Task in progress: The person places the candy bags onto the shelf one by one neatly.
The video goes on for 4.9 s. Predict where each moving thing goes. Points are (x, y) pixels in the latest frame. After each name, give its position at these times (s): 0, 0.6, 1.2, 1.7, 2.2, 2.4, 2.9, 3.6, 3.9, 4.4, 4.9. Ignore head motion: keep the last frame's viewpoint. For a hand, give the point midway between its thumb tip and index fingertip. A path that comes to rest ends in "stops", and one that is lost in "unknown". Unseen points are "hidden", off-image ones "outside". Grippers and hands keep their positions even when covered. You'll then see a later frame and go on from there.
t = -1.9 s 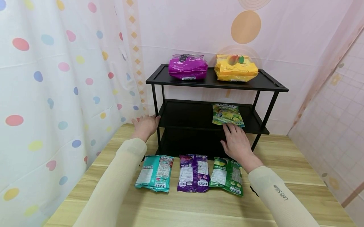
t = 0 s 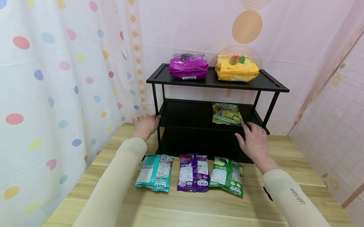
right hand: (231, 129) (250, 124) (258, 122) (255, 123) stops

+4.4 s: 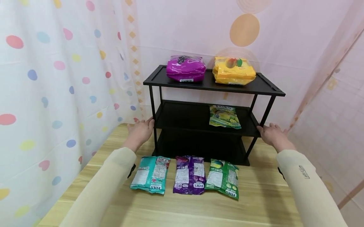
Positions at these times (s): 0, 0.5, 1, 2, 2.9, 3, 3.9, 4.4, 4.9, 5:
teal Fox's candy bag: (151, 175) (151, 175) (151, 175) (151, 175) (152, 175) (153, 174) (140, 162) (136, 151) (139, 150) (140, 151)
left hand: (146, 118) (145, 118) (144, 121) (135, 163) (139, 164) (140, 163) (131, 148) (126, 143) (124, 148) (123, 152)

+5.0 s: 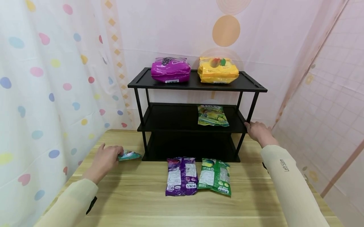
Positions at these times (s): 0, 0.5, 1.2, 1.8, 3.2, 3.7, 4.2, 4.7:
teal Fox's candy bag: (129, 156) (121, 162) (120, 162) (120, 162) hidden (121, 163) stops
left hand: (111, 158) (105, 158) (103, 167) (109, 164) unknown

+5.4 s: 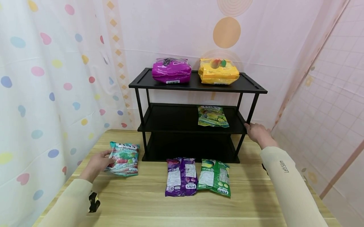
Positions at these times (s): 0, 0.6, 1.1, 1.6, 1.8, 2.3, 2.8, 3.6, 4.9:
teal Fox's candy bag: (123, 159) (124, 147) (120, 136) (119, 129) (122, 128) (136, 129) (150, 129) (164, 124) (169, 124)
left hand: (106, 154) (106, 146) (102, 137) (103, 130) (106, 129) (120, 130) (131, 127) (146, 121) (152, 118)

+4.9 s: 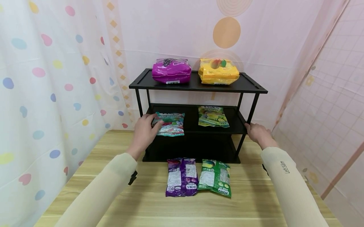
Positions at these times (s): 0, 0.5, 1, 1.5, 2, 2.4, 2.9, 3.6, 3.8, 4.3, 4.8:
teal Fox's candy bag: (169, 124) (169, 124) (169, 124) (169, 123) (169, 121) (169, 120) (169, 119) stops
left hand: (152, 118) (160, 130) (163, 134) (162, 132) (165, 131) (164, 133) stops

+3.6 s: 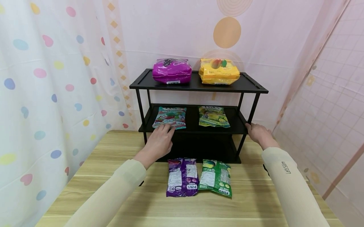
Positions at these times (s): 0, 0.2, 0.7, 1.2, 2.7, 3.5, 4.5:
left hand: (165, 133) (165, 133) (166, 134) (166, 135) (162, 154) (164, 167) (166, 170)

